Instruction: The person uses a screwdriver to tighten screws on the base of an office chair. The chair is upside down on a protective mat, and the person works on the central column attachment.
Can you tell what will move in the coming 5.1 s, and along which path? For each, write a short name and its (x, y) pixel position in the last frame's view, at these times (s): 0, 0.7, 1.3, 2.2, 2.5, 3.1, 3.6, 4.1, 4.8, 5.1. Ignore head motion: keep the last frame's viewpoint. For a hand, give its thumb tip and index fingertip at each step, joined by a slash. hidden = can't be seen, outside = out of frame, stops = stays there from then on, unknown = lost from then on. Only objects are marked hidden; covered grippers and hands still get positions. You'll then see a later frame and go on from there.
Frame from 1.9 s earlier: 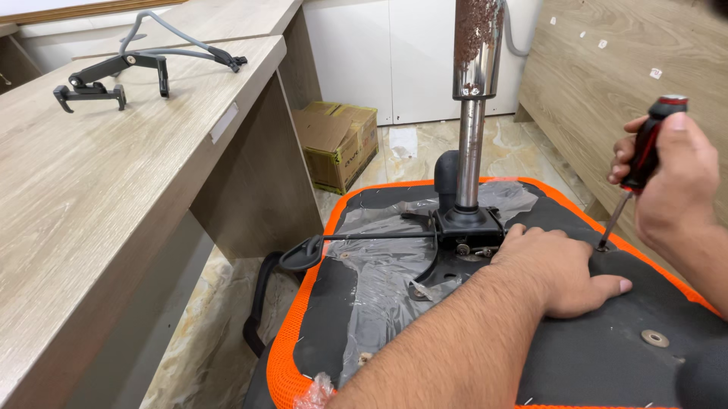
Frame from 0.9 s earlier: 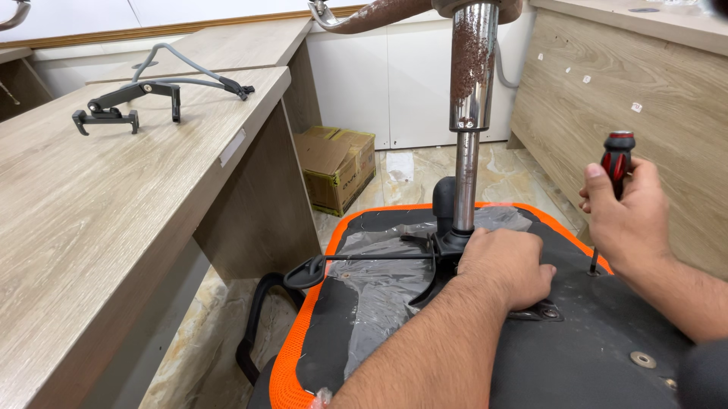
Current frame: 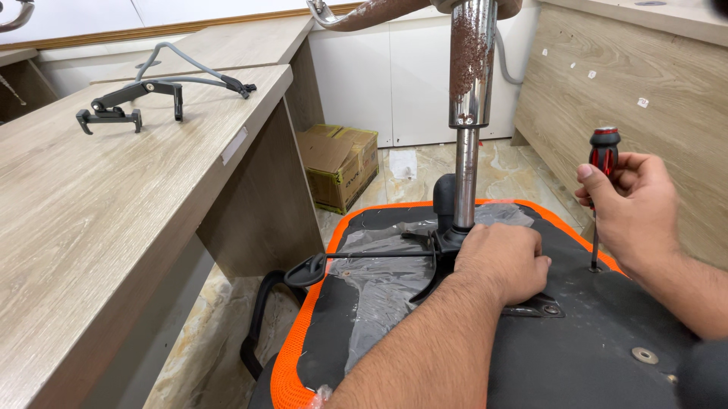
red and black screwdriver: (602, 180) (613, 183) (605, 183) (544, 189) (546, 188) (560, 152) (549, 176) (563, 175) (559, 173) (547, 171)
black and orange office chair: (456, 242) (482, 255) (479, 256) (429, 260) (422, 251) stops
left hand: (546, 264)/(535, 263) (478, 181)/(443, 169) (466, 150)/(475, 196) (413, 149)/(415, 189) (456, 164)/(388, 126) (568, 161)/(549, 189) (556, 271)/(530, 254) (550, 275)/(536, 264) (541, 286)/(535, 275) (541, 285)/(535, 274)
right hand: (587, 168)/(607, 161) (622, 158)/(604, 165) (610, 161)/(598, 169) (543, 162)/(537, 170) (542, 164)/(537, 170) (548, 164)/(549, 169) (536, 180)/(539, 186) (546, 180)/(548, 185) (549, 176)/(546, 182) (545, 176)/(533, 185)

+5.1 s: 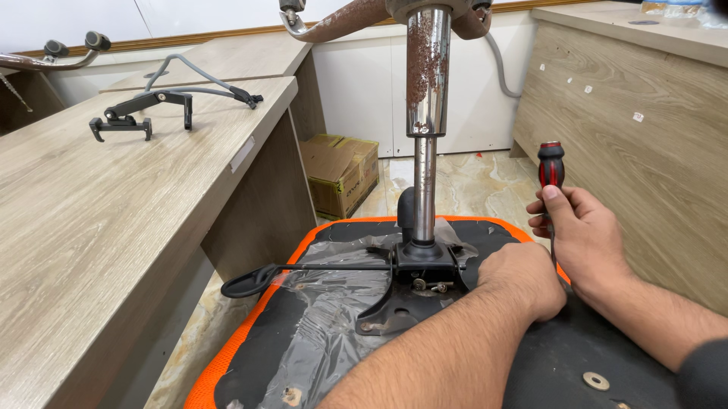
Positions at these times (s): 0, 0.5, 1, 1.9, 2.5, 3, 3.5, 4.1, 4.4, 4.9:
red and black screwdriver: (552, 182) (555, 181) (556, 186) (558, 160) (587, 175) (590, 176) (578, 186) (574, 187) stops
left hand: (545, 296)/(539, 285) (549, 278)/(542, 266) (550, 281)/(541, 273) (552, 279)/(548, 270) (553, 278)/(545, 272) (555, 269)/(551, 271) (556, 264)/(547, 262) (558, 272)/(551, 265) (555, 270)/(547, 259) (555, 269)/(543, 259)
right hand: (550, 187)/(538, 196) (553, 186)/(535, 190) (537, 193)/(550, 197) (567, 138)/(561, 140) (570, 153)/(575, 163) (570, 160)/(575, 177) (545, 178)/(564, 183) (540, 183)/(557, 189) (539, 189)/(554, 192) (539, 189)/(553, 192)

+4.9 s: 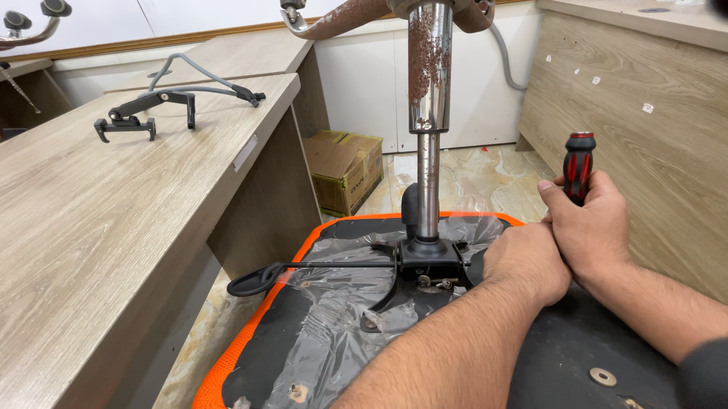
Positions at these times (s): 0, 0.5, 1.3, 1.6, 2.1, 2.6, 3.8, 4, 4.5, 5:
red and black screwdriver: (577, 180) (578, 179) (578, 178) (576, 179) (571, 179) (579, 164) (585, 166) (581, 169) (588, 163) (584, 164)
left hand: (560, 264)/(548, 254) (562, 274)/(547, 265) (560, 265)/(554, 253) (564, 266)/(558, 256) (560, 267)/(548, 259) (562, 267)/(561, 256) (558, 279)/(557, 266) (559, 282)/(560, 268) (561, 284)/(556, 268) (559, 284)/(555, 264)
right hand: (544, 183)/(557, 187) (544, 182)/(557, 186) (545, 183)/(557, 186) (544, 184)/(557, 186) (541, 185)/(555, 187) (579, 164)/(565, 176) (570, 162)/(576, 172) (591, 156)/(567, 170) (577, 158)/(580, 166) (573, 161)/(576, 168)

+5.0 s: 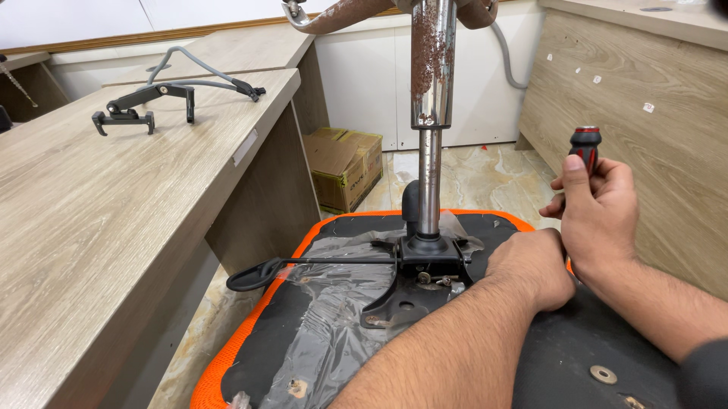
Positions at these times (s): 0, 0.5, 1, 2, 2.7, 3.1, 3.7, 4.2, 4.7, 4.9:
red and black screwdriver: (586, 162) (576, 168) (579, 176) (574, 175) (576, 172) (573, 172) (574, 173) (579, 171) (576, 169) (582, 167)
left hand: (559, 283)/(555, 262) (571, 275)/(562, 260) (567, 258)/(558, 233) (560, 255)/(556, 247) (567, 265)/(562, 250) (562, 265)/(553, 255) (569, 277)/(552, 260) (554, 278)/(552, 262) (556, 279)/(549, 263) (558, 282)/(558, 257)
right hand: (575, 159)/(578, 167) (587, 158)/(568, 175) (548, 171)/(560, 178) (542, 180)/(554, 182) (545, 179)/(558, 182) (542, 180)/(555, 182) (545, 177)/(560, 179) (561, 173)/(561, 185) (554, 174)/(561, 174) (563, 172)/(564, 177)

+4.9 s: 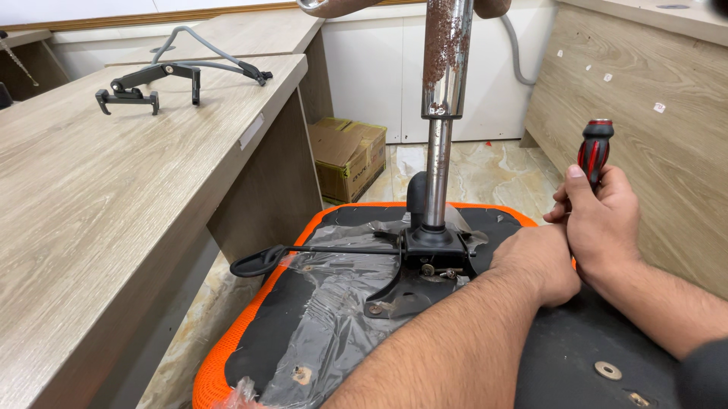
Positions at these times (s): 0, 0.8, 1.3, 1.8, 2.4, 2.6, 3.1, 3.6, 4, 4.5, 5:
red and black screwdriver: (591, 165) (584, 166) (591, 165) (584, 163) (579, 168) (575, 167) stops
right hand: (572, 169)/(573, 175) (560, 172)/(565, 179) (570, 168)/(570, 184) (571, 166)/(567, 173) (553, 177)/(562, 180) (554, 176)/(558, 182) (561, 171)/(564, 174) (558, 172)/(569, 172) stops

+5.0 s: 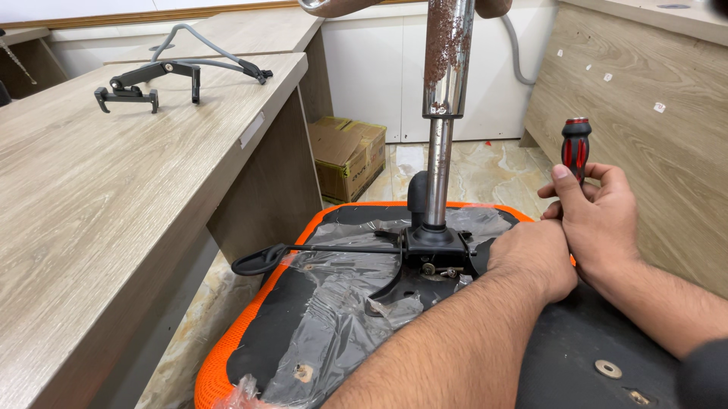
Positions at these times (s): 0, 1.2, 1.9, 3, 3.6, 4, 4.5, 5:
red and black screwdriver: (574, 162) (573, 164) (578, 161) (580, 156) (583, 155) stops
left hand: (559, 271)/(552, 257) (561, 276)/(558, 257) (562, 277)/(561, 255) (565, 260)/(566, 235) (568, 256)/(566, 246) (567, 261)/(569, 242) (566, 262)/(569, 246) (566, 274)/(564, 254)
right hand: (562, 171)/(572, 171) (586, 159)/(563, 175) (588, 161)/(567, 176) (579, 164)/(563, 170) (583, 162)/(576, 172) (579, 162)/(575, 171) (589, 160)/(572, 173) (589, 159)/(571, 171)

